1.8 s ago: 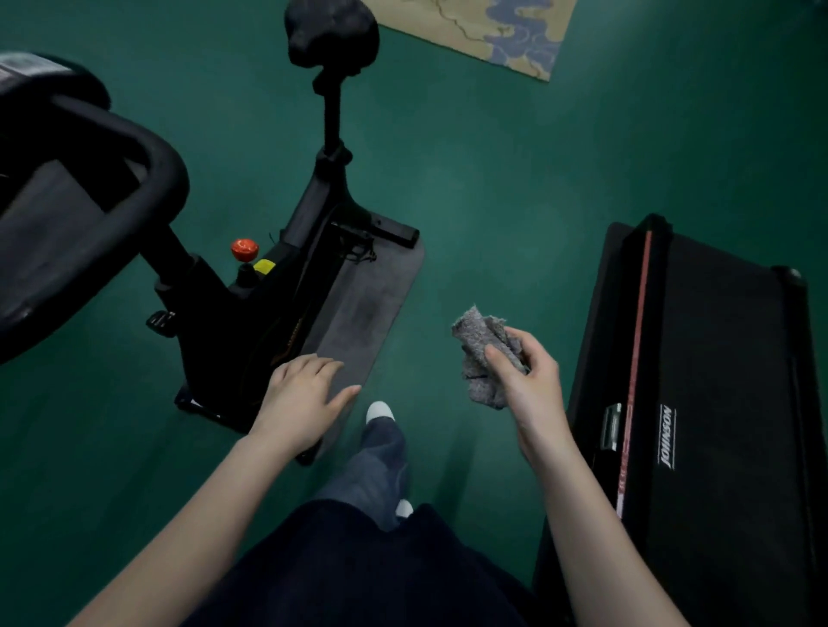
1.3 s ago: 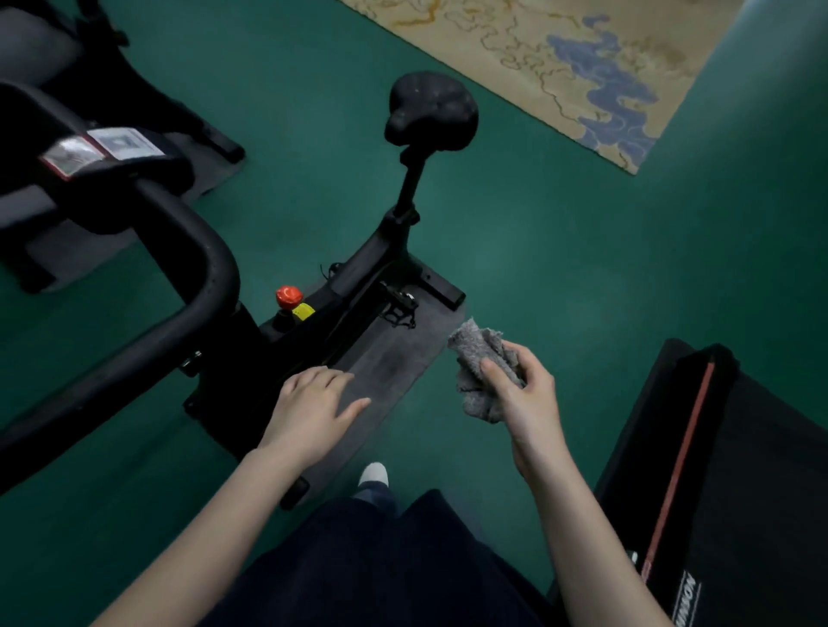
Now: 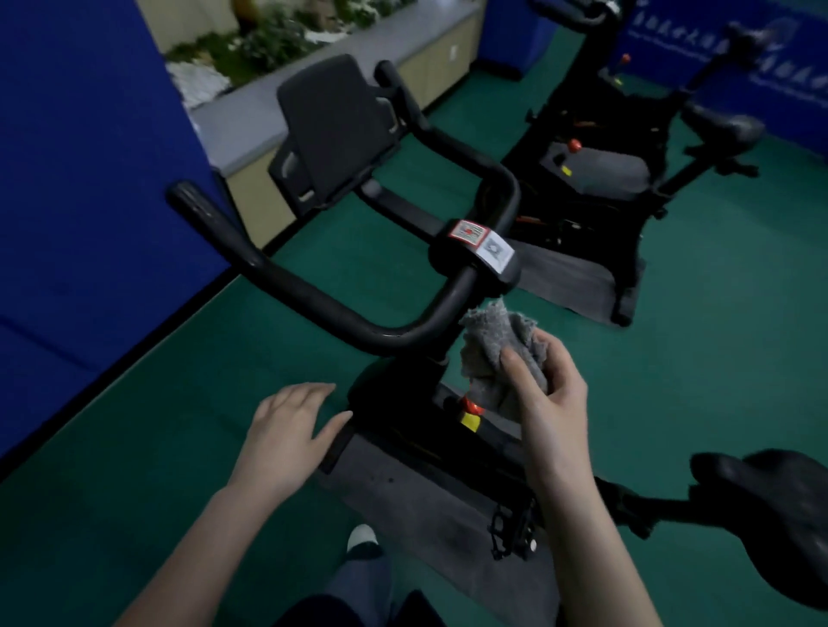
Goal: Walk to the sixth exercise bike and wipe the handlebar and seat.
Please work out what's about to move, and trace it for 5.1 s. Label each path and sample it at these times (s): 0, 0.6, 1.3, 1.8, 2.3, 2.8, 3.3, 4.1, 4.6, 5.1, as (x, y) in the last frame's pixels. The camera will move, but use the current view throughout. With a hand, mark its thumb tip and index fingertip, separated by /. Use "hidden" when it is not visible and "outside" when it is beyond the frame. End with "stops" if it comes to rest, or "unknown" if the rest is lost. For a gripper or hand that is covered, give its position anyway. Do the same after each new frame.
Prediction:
gray cleaning cloth: (499, 353) (349, 235) (146, 208) (207, 198) (221, 214) (218, 222) (221, 193) (250, 230) (173, 212) (223, 267)
left hand: (348, 409)/(333, 376) (232, 283)/(212, 259) (221, 237)/(190, 219) (221, 243)/(186, 221) (219, 246)/(184, 223) (227, 261)/(190, 229) (242, 266)/(198, 236) (249, 268)/(209, 241) (268, 281)/(241, 267) (286, 287)/(265, 284)
right hand: (503, 345)/(508, 325) (348, 232)/(343, 212) (152, 198)/(136, 203) (212, 208)/(219, 213) (231, 231)/(231, 223) (237, 243)/(222, 223) (234, 215)/(218, 224) (246, 231)/(240, 236) (199, 219)/(162, 204) (236, 271)/(226, 279)

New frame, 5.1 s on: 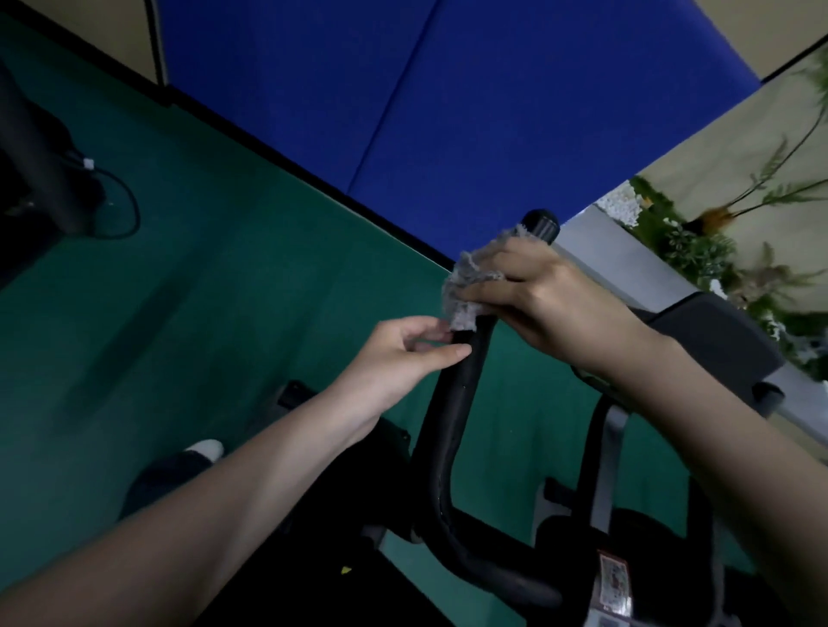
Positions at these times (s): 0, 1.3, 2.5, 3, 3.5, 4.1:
gray cleaning cloth: (474, 282) (472, 267) (521, 302) (521, 335) (499, 339) (480, 368)
left hand: (467, 351)/(466, 329) (468, 341)/(462, 323) (450, 298)/(472, 286) (495, 290)/(518, 274) (513, 288)/(517, 284) (528, 308)/(516, 298)
right hand: (473, 297)/(460, 287) (469, 274)/(467, 272) (515, 304)/(512, 322) (513, 340)/(507, 345) (484, 343)/(492, 331) (464, 379)/(476, 353)

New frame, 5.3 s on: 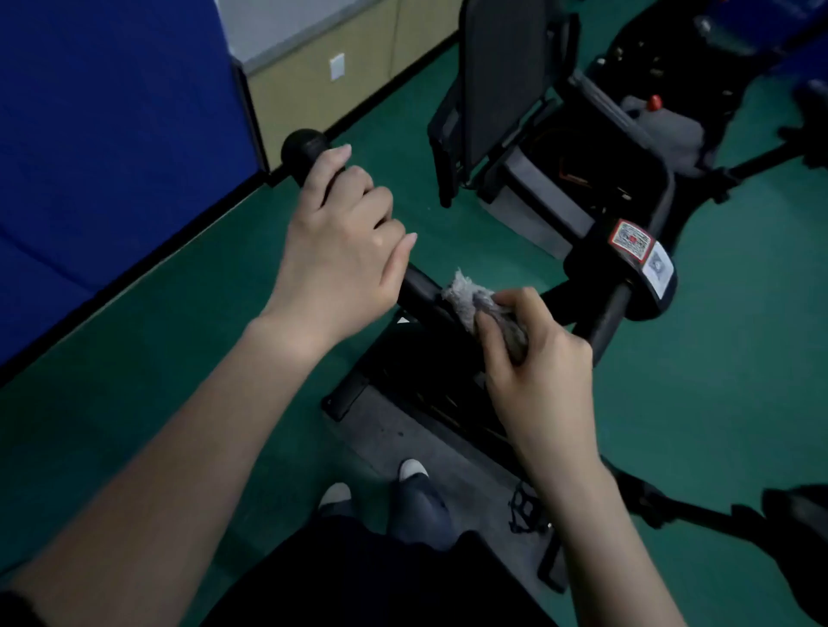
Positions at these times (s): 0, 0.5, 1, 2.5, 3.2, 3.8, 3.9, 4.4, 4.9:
gray cleaning cloth: (479, 310) (473, 315) (562, 346) (400, 328) (420, 365) (531, 417) (545, 403) (529, 337) (541, 340)
left hand: (402, 219)/(377, 229) (403, 220)/(375, 229) (401, 219)/(373, 227) (403, 224)/(379, 227) (404, 223)/(374, 225) (461, 283)/(443, 287) stops
right hand: (483, 311)/(491, 309) (478, 341)/(478, 326) (558, 363)/(567, 352) (387, 317)/(409, 311) (430, 358)/(462, 355) (541, 411)/(556, 425) (551, 406)/(569, 408) (502, 344)/(507, 327) (530, 358)/(548, 338)

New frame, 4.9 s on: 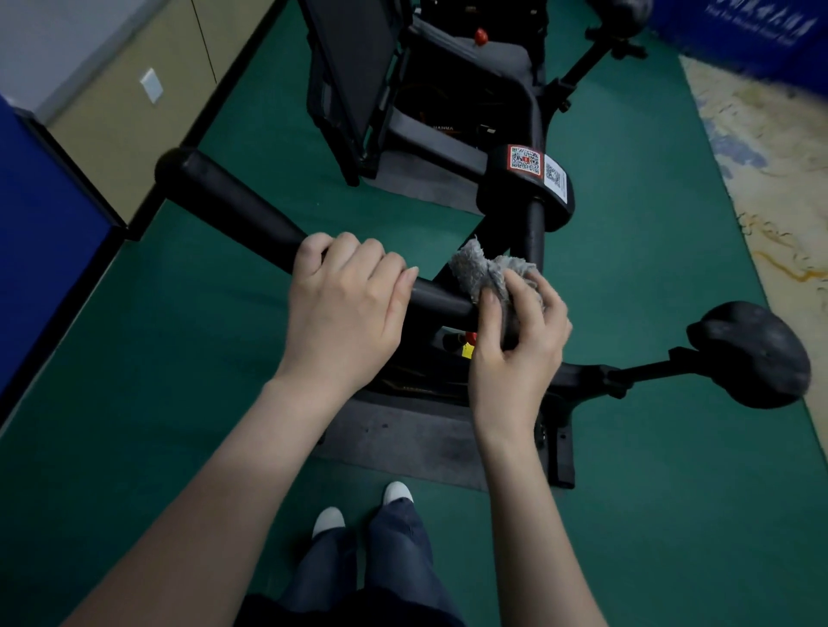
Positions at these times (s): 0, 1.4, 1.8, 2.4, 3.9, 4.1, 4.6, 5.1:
gray cleaning cloth: (492, 275) (529, 278) (539, 269) (553, 257) (493, 253) (491, 242) (464, 264) (496, 274)
left hand: (400, 254)/(382, 269) (397, 254)/(380, 270) (400, 248)/(379, 270) (450, 255)/(427, 275) (442, 255)/(425, 287) (441, 254)/(424, 286) (429, 248)/(419, 280) (434, 250)/(414, 281)
right hand: (490, 295)/(497, 271) (536, 297)/(550, 278) unknown

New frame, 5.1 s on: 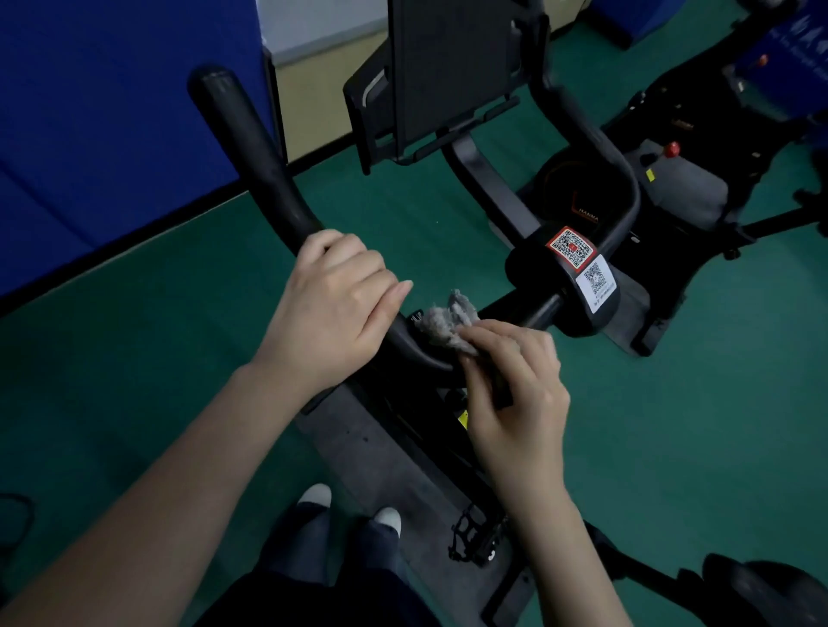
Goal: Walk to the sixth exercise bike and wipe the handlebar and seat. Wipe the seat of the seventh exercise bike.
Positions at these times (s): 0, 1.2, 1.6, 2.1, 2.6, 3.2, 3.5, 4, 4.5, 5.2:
gray cleaning cloth: (450, 326) (595, 481) (633, 606) outside outside outside outside outside outside outside
left hand: (398, 266)/(379, 289) (522, 382)/(524, 363) (540, 538)/(534, 503) outside outside outside outside outside outside outside
right hand: (469, 349)/(461, 332) (594, 492)/(612, 484) (627, 614)/(653, 614) outside outside outside outside outside outside outside

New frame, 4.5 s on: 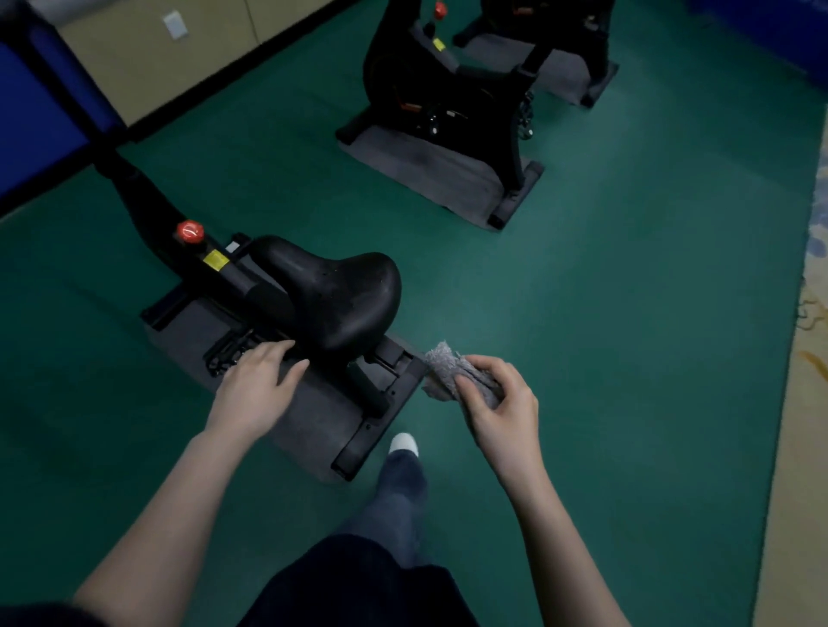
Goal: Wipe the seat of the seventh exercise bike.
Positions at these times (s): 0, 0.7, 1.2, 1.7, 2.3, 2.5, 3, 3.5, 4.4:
gray cleaning cloth: (454, 374) (400, 262) (374, 225) (273, 195) (261, 257) (260, 271) (272, 229) (321, 263) (362, 252)
left hand: (304, 360)/(289, 341) (300, 305)/(286, 302) (306, 310)/(290, 314) (301, 285)/(286, 289) (307, 295)/(296, 286) (301, 308)/(299, 297) (300, 291)/(289, 282) (347, 302)/(297, 305) (383, 329)/(304, 304)
right hand: (457, 378)/(458, 364) (405, 266)/(401, 252) (380, 227)/(373, 218) (282, 200)/(272, 192) (276, 263)/(263, 265) (262, 266)/(254, 272) (275, 234)/(267, 233) (345, 275)/(324, 268) (374, 256)/(362, 248)

